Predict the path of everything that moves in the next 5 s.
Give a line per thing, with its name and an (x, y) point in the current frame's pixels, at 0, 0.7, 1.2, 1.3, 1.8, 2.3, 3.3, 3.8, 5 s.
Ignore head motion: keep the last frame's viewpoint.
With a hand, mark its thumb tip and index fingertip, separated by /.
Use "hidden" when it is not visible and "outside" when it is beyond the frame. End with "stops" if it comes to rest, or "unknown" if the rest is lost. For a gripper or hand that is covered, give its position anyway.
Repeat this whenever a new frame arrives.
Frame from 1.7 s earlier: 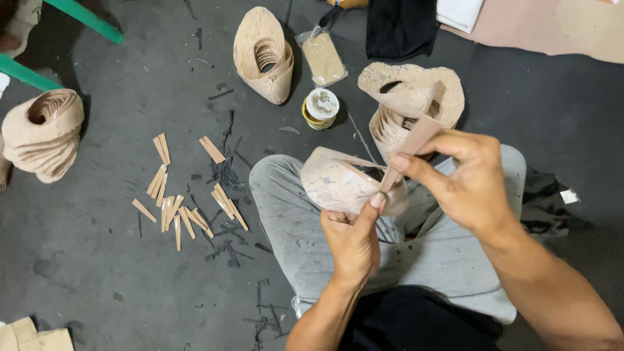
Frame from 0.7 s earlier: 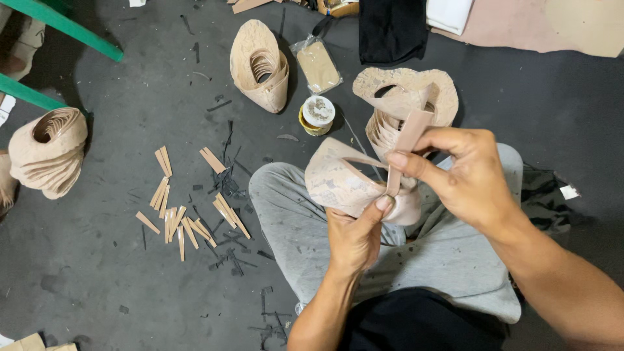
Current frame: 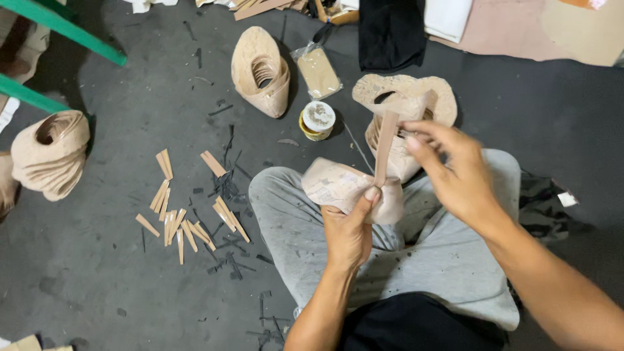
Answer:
beige lace shoe upper: (346, 188) (350, 180) (360, 160) (376, 162) (455, 80) (427, 187) (398, 274) (378, 273) (417, 268)
tan tapered strip: (385, 146) (380, 171) (391, 164) (390, 165) (399, 168) (394, 182) (385, 208) (386, 208) (377, 194)
left hand: (373, 193)/(362, 180) (377, 196)/(369, 181) (377, 205)/(370, 182) (376, 203)/(369, 184) (353, 195)/(361, 159) (364, 197)/(366, 183) (367, 219)/(376, 209) (364, 217)/(370, 210) (362, 212)/(368, 198)
right hand: (412, 144)/(407, 131) (388, 192)/(392, 175) (442, 142)/(420, 140) (441, 147)/(422, 143) (481, 128)/(479, 101) (485, 213)/(477, 200) (402, 203)/(391, 182) (392, 178)/(384, 166) (390, 197)/(391, 183)

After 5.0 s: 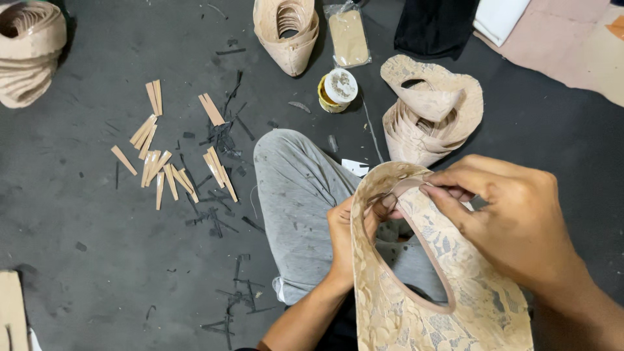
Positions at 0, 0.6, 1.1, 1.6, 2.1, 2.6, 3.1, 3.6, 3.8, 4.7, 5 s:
beige lace shoe upper: (434, 268) (441, 269) (445, 270) (451, 276) (448, 280) (433, 272) (439, 275) (442, 276) (437, 274) (421, 247) (412, 246)
tan tapered strip: (408, 184) (407, 198) (408, 188) (409, 191) (414, 191) (416, 180) (417, 185) (416, 188) hidden hidden hidden
left hand: (383, 199)/(390, 186) (384, 202)/(391, 193) (387, 201)/(394, 192) (403, 201)/(407, 191) (405, 195)/(410, 185) (399, 192)/(402, 186) (403, 198)/(405, 186) (405, 199)/(407, 186) (405, 201)/(408, 188) (390, 202)/(392, 191) (392, 201)/(392, 192)
right hand: (428, 192)/(433, 177) (430, 216)/(430, 205) (431, 199)/(432, 184) (429, 199)/(428, 186) (424, 202)/(428, 188) (419, 202)/(426, 124) (415, 195)/(420, 174) (422, 196)/(430, 180) (415, 195)/(413, 142) (418, 191)/(415, 137) (426, 199)/(423, 149)

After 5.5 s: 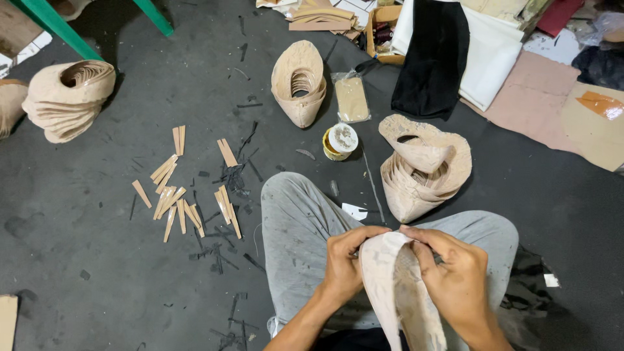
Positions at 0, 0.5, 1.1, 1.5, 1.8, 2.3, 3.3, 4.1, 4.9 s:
beige lace shoe upper: (400, 288) (404, 289) (409, 199) (408, 214) (410, 213) (425, 219) (418, 236) (377, 9) (300, 85)
left hand: (386, 247)/(386, 230) (386, 245)/(390, 233) (388, 224)/(391, 215) (394, 230)/(397, 231) (393, 227)/(394, 237) (395, 236)/(400, 237) (399, 244)/(400, 249) (298, 179)/(290, 164) (296, 177)/(295, 170)
right hand: (416, 241)/(409, 226) (415, 249)/(407, 225) (444, 215)/(448, 192) (424, 239)/(408, 226) (427, 237)/(411, 225) (437, 247)/(427, 232) (431, 249)/(420, 234) (341, 52)/(350, 54) (382, 174)/(376, 165)

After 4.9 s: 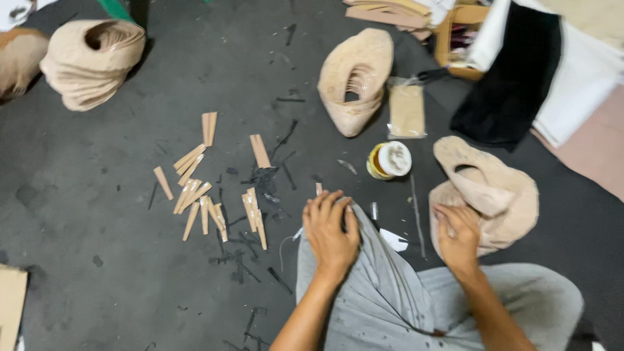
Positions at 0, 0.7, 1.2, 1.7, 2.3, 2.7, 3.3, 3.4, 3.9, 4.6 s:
beige lace shoe upper: (474, 177) (480, 170) (540, 262) (522, 289) (400, 347) outside outside outside outside outside
tan tapered strip: (260, 226) (260, 226) (260, 226) (260, 226) (260, 226) (260, 226) (251, 219) (252, 221) (359, 259) (399, 276)
small bunch of tan strips: (251, 211) (251, 211) (251, 211) (251, 211) (251, 211) (247, 208) (229, 202) (219, 201) (269, 216) (255, 208)
left hand: (348, 208)/(347, 199) (367, 244)/(378, 229) (447, 270)/(453, 261) (442, 292)/(433, 260) (381, 293)/(385, 282) (253, 224)/(252, 222) (240, 207)/(235, 210) (235, 213)/(231, 215) (273, 241)/(279, 240) (348, 341)/(352, 335)
right hand: (441, 214)/(436, 203) (503, 210)/(501, 197) (518, 340)/(517, 329) (477, 341)/(476, 320) (414, 322)/(428, 283) (352, 323)/(340, 296) (372, 329)/(339, 310) (371, 320)/(339, 308) (359, 275)/(353, 257) (401, 297)/(385, 268)

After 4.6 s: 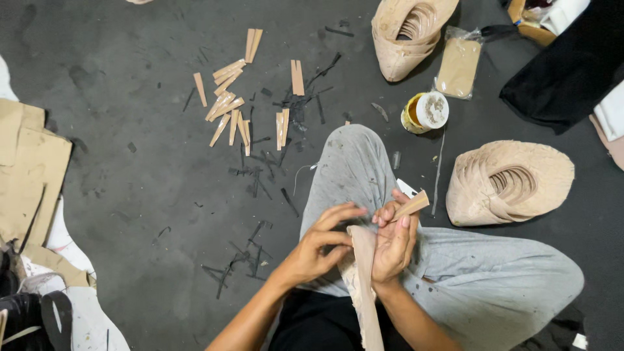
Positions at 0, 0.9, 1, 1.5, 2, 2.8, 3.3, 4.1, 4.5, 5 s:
beige lace shoe upper: (363, 283) (383, 241) (371, 252) (384, 277) (364, 227) (380, 254) (392, 280) (451, 224) (449, 223) (447, 218)
tan tapered strip: (409, 207) (569, 238) (561, 242) (523, 239) (532, 234) (508, 210) (491, 202) (546, 216) (601, 267) (585, 240)
left hand: (348, 247)/(354, 241) (426, 243)/(429, 199) (426, 255)/(431, 210) (435, 256)/(439, 222) (431, 230)/(432, 197) (465, 267)/(458, 211) (440, 242)/(448, 223) (427, 234)/(436, 234) (451, 226)/(458, 214) (452, 229)/(454, 215)
right hand: (409, 219)/(400, 193) (551, 245)/(563, 230) (542, 248)/(552, 233) (513, 244)/(519, 232) (509, 236)/(535, 220) (490, 222)/(519, 193) (461, 227)/(504, 193) (487, 266)/(568, 213) (585, 271)/(587, 258) (554, 247)/(576, 230)

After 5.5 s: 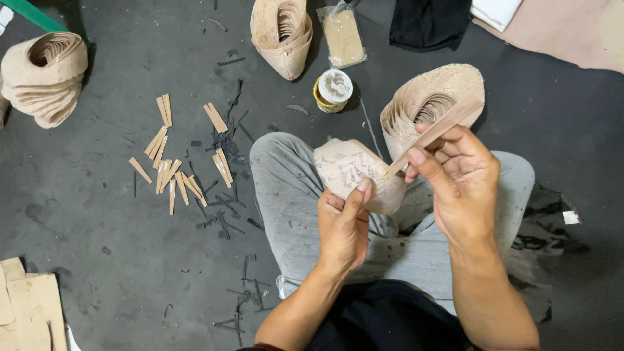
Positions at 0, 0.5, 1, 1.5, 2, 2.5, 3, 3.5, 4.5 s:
beige lace shoe upper: (356, 175) (355, 176) (354, 177) (354, 178) (347, 179) (343, 179) (341, 173) (343, 173) (328, 165)
tan tapered strip: (434, 135) (427, 140) (426, 143) (424, 143) (418, 149) (414, 150) (421, 162) (406, 155) (371, 155)
left hand: (362, 184)/(364, 175) (362, 183)/(364, 174) (362, 185)/(364, 174) (363, 187)/(363, 174) (375, 191)/(365, 176) (374, 189)/(360, 176) (372, 192)/(361, 179) (378, 207)/(365, 181) (368, 195)/(362, 179)
right hand: (412, 155)/(420, 129) (407, 160)/(414, 135) (403, 162)/(410, 140) (401, 162)/(408, 141) (398, 167)/(403, 145) (392, 170)/(398, 147) (403, 169)/(408, 156) (397, 168)/(395, 161) (388, 189)/(391, 171)

